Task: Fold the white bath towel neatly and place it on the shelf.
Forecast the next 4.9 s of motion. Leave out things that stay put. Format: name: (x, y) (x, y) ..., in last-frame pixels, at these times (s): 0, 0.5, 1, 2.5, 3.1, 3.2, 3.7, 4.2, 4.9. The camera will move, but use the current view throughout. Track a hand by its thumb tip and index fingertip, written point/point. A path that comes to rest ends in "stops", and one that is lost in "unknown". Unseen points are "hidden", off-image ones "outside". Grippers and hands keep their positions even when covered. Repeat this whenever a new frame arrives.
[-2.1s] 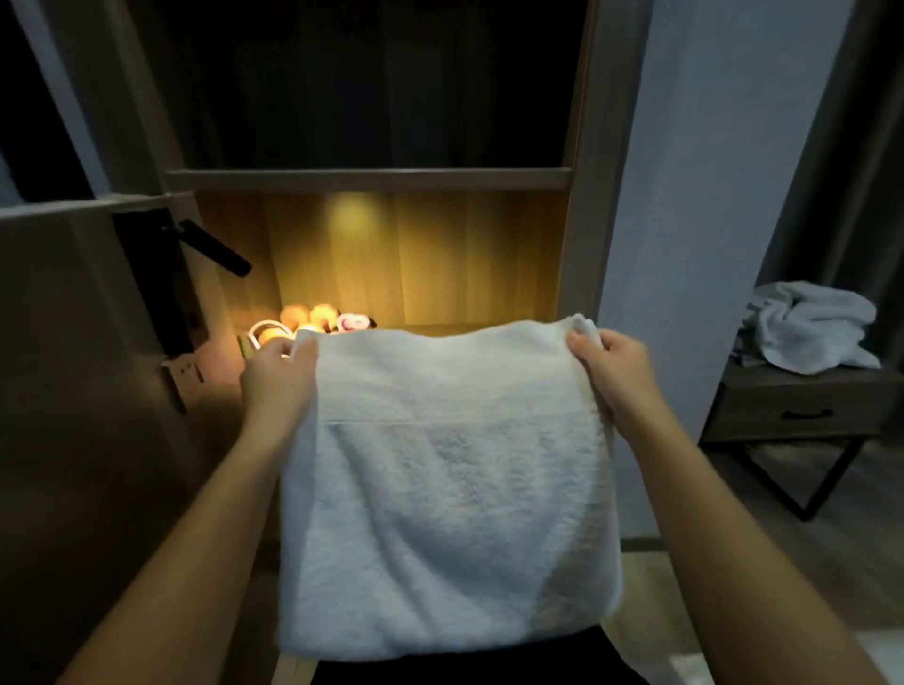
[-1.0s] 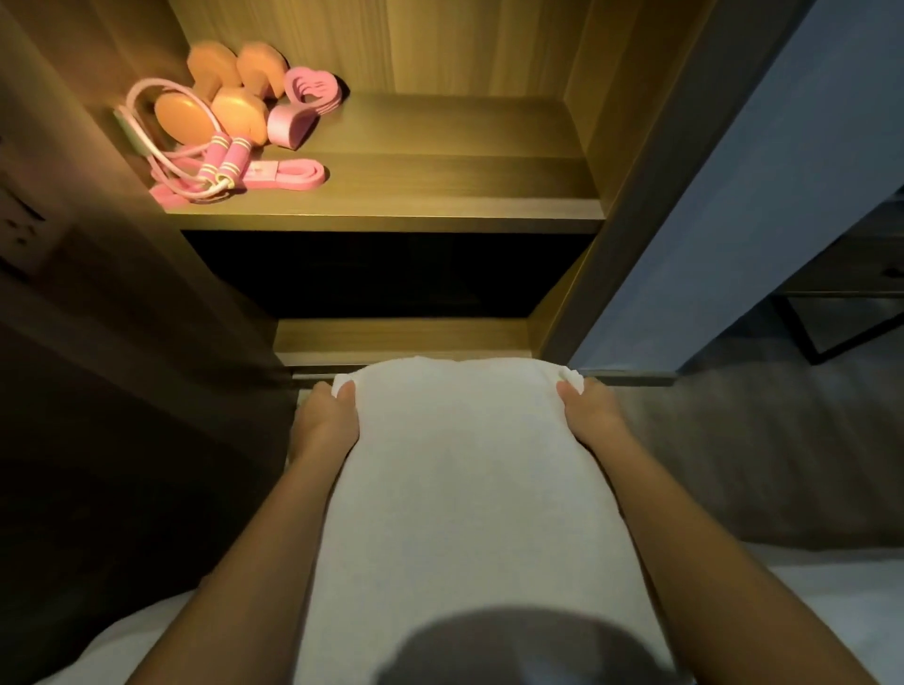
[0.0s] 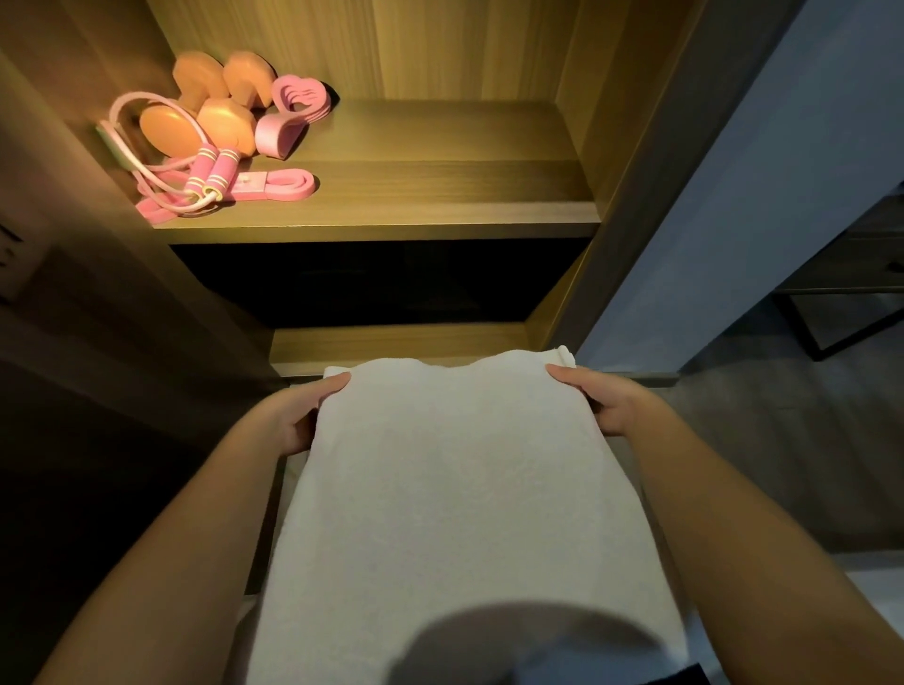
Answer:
white bath towel: (463, 520) (461, 519) (465, 373) (465, 266) (466, 232) (465, 263) (462, 319) (497, 434) (500, 305)
left hand: (355, 383)/(354, 401) (358, 375)/(357, 390) (311, 208)/(307, 213) (276, 143)/(259, 127) (290, 151)/(268, 145) (281, 113)/(270, 112) (304, 198)/(287, 194) (307, 345)/(318, 333) (201, 186)/(205, 181)
right hand: (542, 377)/(546, 382) (541, 376)/(545, 386) (604, 215)/(592, 217) (644, 151)/(641, 141) (651, 184)/(634, 166) (657, 145)/(646, 135) (638, 226)/(625, 214) (660, 350)/(637, 352) (787, 221)/(726, 208)

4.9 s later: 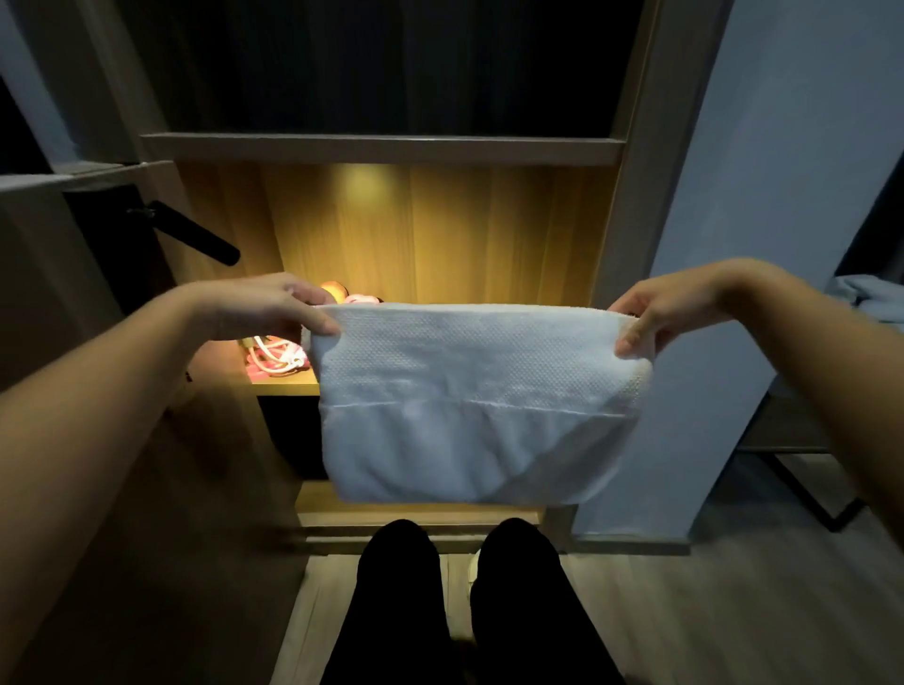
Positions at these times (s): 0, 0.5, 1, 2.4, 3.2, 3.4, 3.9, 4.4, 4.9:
white bath towel: (477, 401) (479, 597) (479, 634) (467, 592) (455, 582) (459, 575) (468, 568) (460, 577) (466, 585)
left hand: (354, 339)/(341, 342) (351, 476)/(346, 476) (374, 491)/(347, 508) (361, 542)/(359, 562) (329, 573)/(324, 594) (337, 599)/(340, 626) (364, 567)/(378, 571) (329, 618)/(334, 645) (339, 606)/(324, 622)
right hand: (613, 360)/(597, 358) (578, 473)/(578, 479) (548, 499)/(567, 506) (551, 532)/(559, 559) (544, 545)/(563, 529) (435, 546)/(444, 517) (411, 550)/(416, 521) stops

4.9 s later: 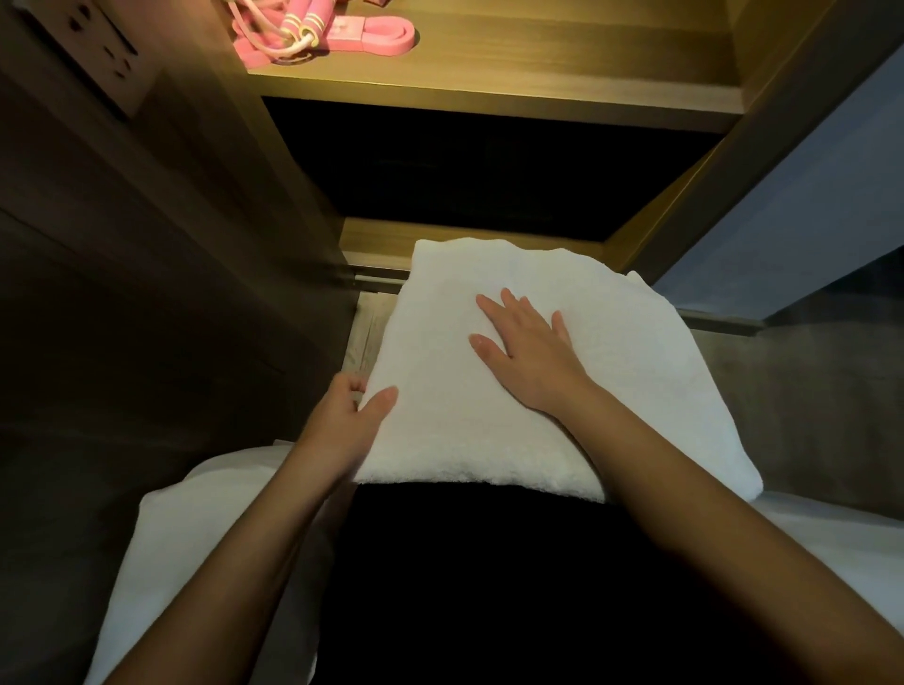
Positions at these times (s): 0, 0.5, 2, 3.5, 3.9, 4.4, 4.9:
left hand: (393, 381)/(378, 388) (508, 358)/(500, 315) (498, 358)/(492, 316) (537, 374)/(531, 328) (506, 421)/(500, 361) (478, 483)/(502, 418) (455, 452)/(490, 413)
right hand: (474, 333)/(481, 294) (552, 355)/(563, 318) (787, 449)/(721, 435) (615, 401)/(634, 338) (582, 431)/(587, 367) (581, 496)/(571, 420) (595, 463)/(571, 398)

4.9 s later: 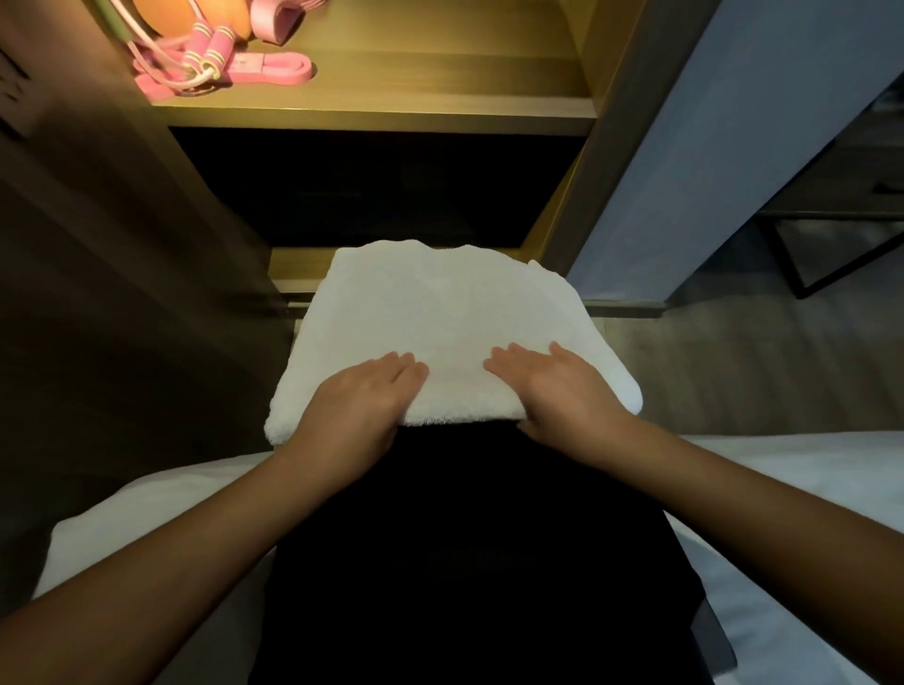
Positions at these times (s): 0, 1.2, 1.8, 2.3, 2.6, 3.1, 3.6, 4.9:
white bath towel: (452, 336) (452, 356) (451, 364) (452, 369) (455, 374) (455, 380) (453, 387) (449, 370)
left hand: (383, 422)/(410, 380) (305, 464)/(347, 392) (435, 352)/(421, 311) (347, 274)/(353, 306) (340, 271)/(327, 296) (346, 254)/(324, 279) (340, 284)/(330, 315) (318, 373)/(320, 393)
right hand: (508, 410)/(481, 357) (591, 439)/(562, 384) (463, 349)/(478, 303) (539, 268)/(534, 302) (540, 266)/(555, 285) (533, 248)/(545, 270) (549, 277)/(552, 308) (583, 362)/(583, 383)

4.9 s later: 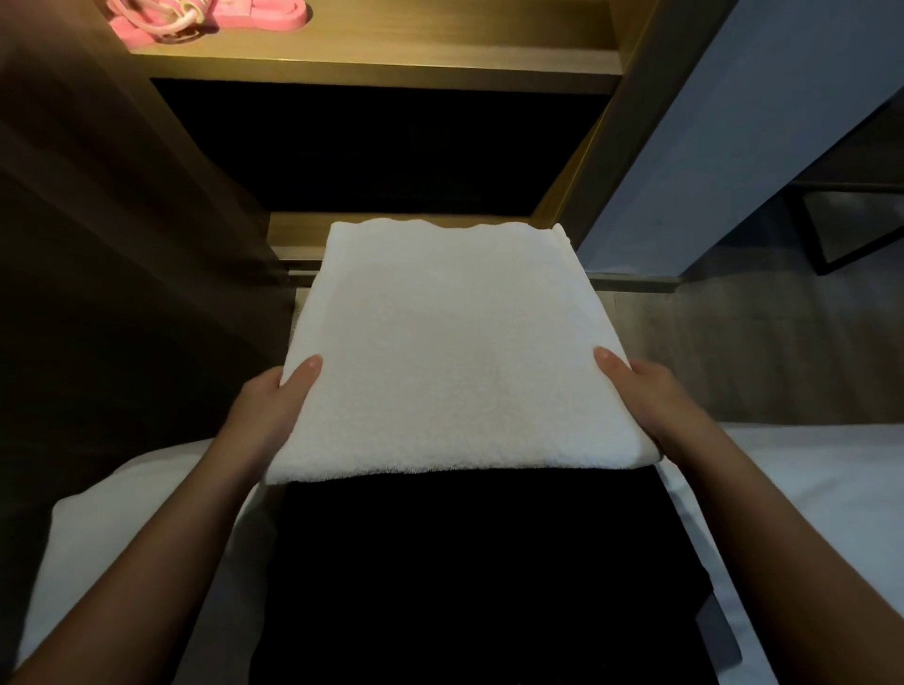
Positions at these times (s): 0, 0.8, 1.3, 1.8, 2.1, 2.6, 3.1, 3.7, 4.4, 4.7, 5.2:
white bath towel: (455, 353) (452, 354) (463, 359) (448, 322) (450, 313) (454, 314) (462, 311) (476, 328) (477, 330) (468, 318) (466, 323)
left hand: (317, 354)/(319, 373) (320, 468)/(345, 399) (233, 366)/(255, 319) (290, 288)/(292, 299) (303, 258)/(301, 288) (320, 261)/(305, 293) (420, 268)/(387, 231) (423, 261)/(405, 240) (407, 245)/(398, 257) (510, 259)/(498, 228) (356, 261)/(336, 298)
right hand: (597, 348)/(594, 368) (581, 448)/(550, 382) (682, 312)/(676, 254) (607, 273)/(599, 278) (585, 254)/(583, 262) (581, 263)/(588, 288) (529, 258)/(547, 213) (525, 296)/(556, 260) (518, 271)/(548, 248) (585, 276)/(591, 297) (585, 271)/(575, 311)

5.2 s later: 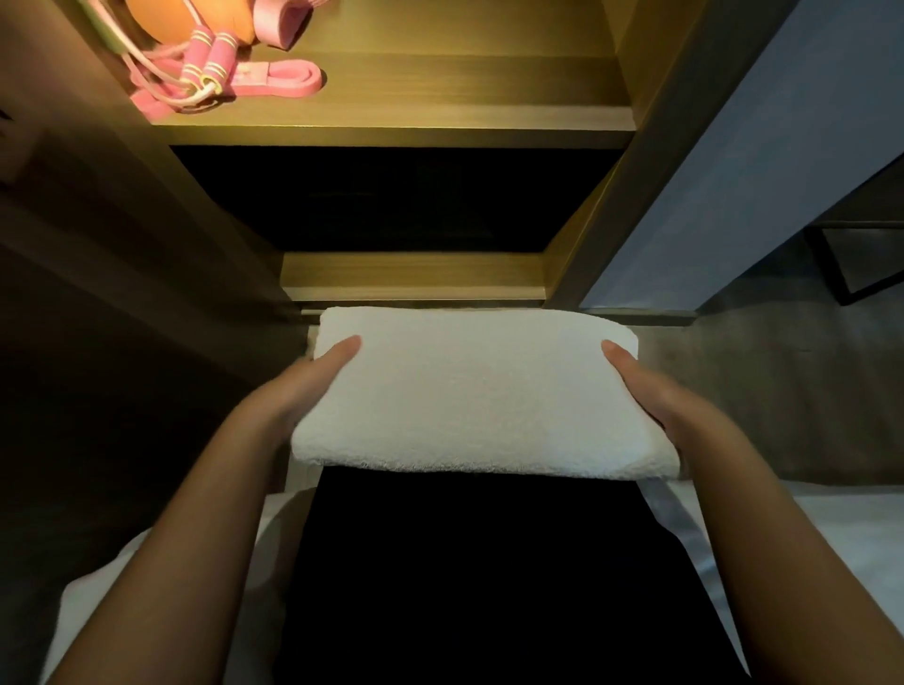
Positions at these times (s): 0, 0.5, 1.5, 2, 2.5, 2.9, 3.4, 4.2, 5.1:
white bath towel: (483, 393) (457, 368) (465, 382) (462, 380) (467, 385) (470, 386) (476, 389) (470, 388) (445, 388)
left hand: (371, 338)/(351, 365) (317, 337)/(337, 341) (337, 316)/(316, 330) (448, 331)/(436, 282) (446, 342)/(424, 301) (382, 311)/(353, 274) (349, 361)/(321, 331) (432, 352)/(413, 306) (507, 376)/(487, 324)
right hand: (606, 339)/(596, 374) (577, 319)/(566, 328) (575, 316)/(575, 325) (501, 317)/(524, 264) (477, 358)/(500, 310) (477, 353)/(508, 305) (482, 353)/(511, 304) (459, 376)/(475, 326) (526, 352)/(551, 310)

